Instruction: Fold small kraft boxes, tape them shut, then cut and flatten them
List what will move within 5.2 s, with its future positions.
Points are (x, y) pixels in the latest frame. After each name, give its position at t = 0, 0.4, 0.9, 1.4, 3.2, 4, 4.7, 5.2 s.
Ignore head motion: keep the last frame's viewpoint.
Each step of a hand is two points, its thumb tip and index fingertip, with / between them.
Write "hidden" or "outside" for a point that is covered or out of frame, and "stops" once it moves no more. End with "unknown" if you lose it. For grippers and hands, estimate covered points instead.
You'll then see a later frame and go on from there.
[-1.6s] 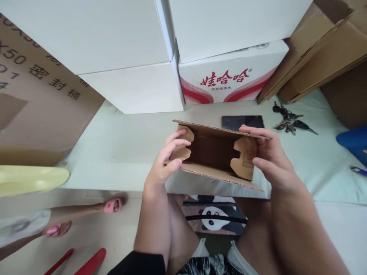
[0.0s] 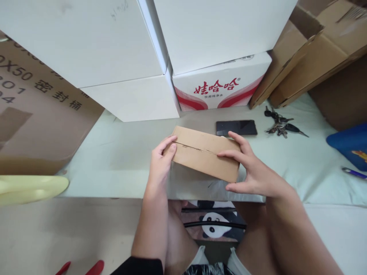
small kraft cardboard box: (205, 153) (206, 150) (204, 149) (208, 157) (211, 168) (213, 172) (215, 165) (212, 158)
left hand: (177, 142)/(176, 137) (175, 141)/(175, 137) (172, 142)/(173, 137) (169, 148)/(174, 139) unknown
right hand: (223, 188)/(217, 157) (223, 183)/(219, 153) (219, 174)/(220, 148) (229, 169)/(227, 143) (242, 152)/(230, 135) (261, 142)/(249, 144) (237, 142)/(239, 143) (277, 135)/(275, 132)

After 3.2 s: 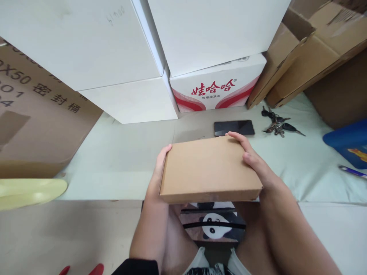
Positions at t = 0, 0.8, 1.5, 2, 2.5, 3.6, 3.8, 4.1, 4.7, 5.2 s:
small kraft cardboard box: (209, 168) (211, 172) (213, 165) (210, 158) (211, 158) (209, 160) (210, 160) (210, 160) (209, 159) (213, 158)
white utility knife: hidden (227, 140) (227, 140) hidden hidden (275, 161) (265, 164) (258, 161) (254, 160) (317, 149)
right hand: (240, 152)/(227, 135) (257, 142)/(246, 143) (234, 142)/(236, 143) (273, 134)/(272, 132) (242, 149)/(241, 149) (237, 156)/(232, 160) (230, 164)/(229, 165) (224, 160)/(223, 161) (224, 157)/(222, 162) (272, 141)/(274, 153)

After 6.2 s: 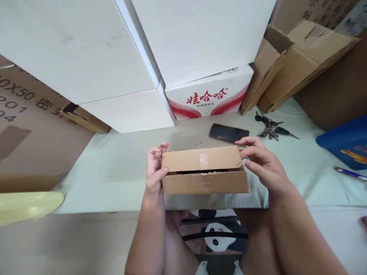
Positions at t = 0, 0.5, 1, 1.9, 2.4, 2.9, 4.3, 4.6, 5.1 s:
small kraft cardboard box: (204, 170) (205, 163) (209, 163) (194, 153) (203, 150) (191, 145) (203, 140) (222, 138) (218, 133)
left hand: (169, 169)/(159, 153) (153, 158)/(173, 166) (168, 180)/(185, 173) (156, 172)/(147, 153) (173, 167)/(162, 139) (155, 149)/(163, 144) (184, 161)/(171, 140) (183, 173)/(193, 152) (182, 170)/(191, 154)
right hand: (240, 160)/(236, 159) (241, 162)/(225, 162) (240, 163)/(226, 162) (226, 172)/(238, 129) (240, 161)/(231, 132) (226, 168)/(222, 137) (227, 148)/(230, 133) (248, 141)/(238, 136) (243, 144)/(241, 139)

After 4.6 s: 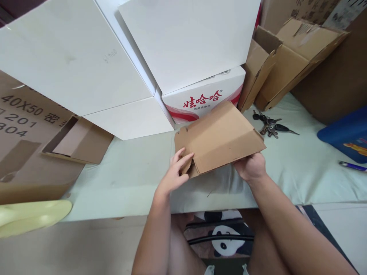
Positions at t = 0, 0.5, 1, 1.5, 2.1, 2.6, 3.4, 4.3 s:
small kraft cardboard box: (219, 140) (215, 135) (362, 54) outside (273, 81) (236, 116) stops
small kraft cardboard box: (80, 141) (80, 141) (80, 141) (80, 141) (80, 141) (80, 141) (78, 144) (86, 167)
left hand: (184, 176)/(193, 155) (183, 173)/(191, 156) (190, 166)/(187, 149) (193, 166)/(190, 150) (192, 167)/(190, 150) (190, 167)/(189, 150) (91, 154)/(84, 147) (64, 182)/(58, 193)
right hand: (245, 140)/(236, 136) (240, 144)/(239, 139) (322, 124)/(342, 109) (314, 125)/(320, 116) (255, 119)/(252, 120) (237, 123)/(240, 115) (196, 173)/(192, 169) (196, 174)/(193, 170)

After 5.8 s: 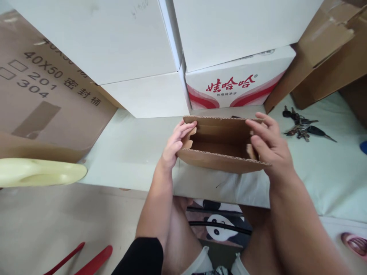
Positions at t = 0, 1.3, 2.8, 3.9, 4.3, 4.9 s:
small kraft cardboard box: (221, 145) (224, 146) (224, 148) (235, 147) (229, 147) (226, 148)
white utility knife: hidden hidden hidden (312, 128) (281, 135) (265, 150)
left hand: (184, 143)/(195, 127) (187, 134)/(191, 128) (182, 132)/(181, 137) (220, 155)/(222, 142) (219, 155)/(219, 140) (220, 155)/(220, 139)
right hand: (248, 138)/(240, 127) (235, 162)/(242, 140) (245, 141)/(241, 128) (297, 130)/(300, 133) (270, 132)/(268, 132) (253, 143)/(249, 144)

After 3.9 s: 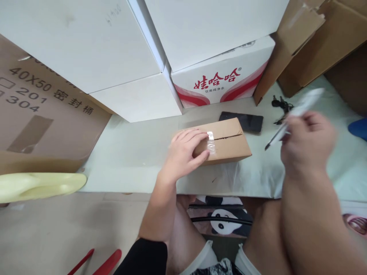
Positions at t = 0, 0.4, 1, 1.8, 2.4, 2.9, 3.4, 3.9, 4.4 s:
white utility knife: (295, 116) (261, 126) (250, 141) (244, 143) (245, 142) (250, 143) (260, 140) (256, 144) (252, 148)
left hand: (209, 151)/(211, 139) (209, 151)/(208, 137) (209, 151)/(208, 136) (208, 150)/(208, 136) (208, 151)/(207, 136) (208, 150)/(212, 139) (207, 150)/(211, 138) (173, 138)/(174, 132) (166, 132)/(169, 137)
right hand: (280, 119)/(283, 122) (248, 124)/(248, 124) (236, 136)/(234, 138) (229, 145)/(228, 146) (232, 143)/(233, 147) (235, 144)/(234, 147) (247, 139)/(245, 142) (243, 143)/(241, 142) (250, 130)/(235, 130)

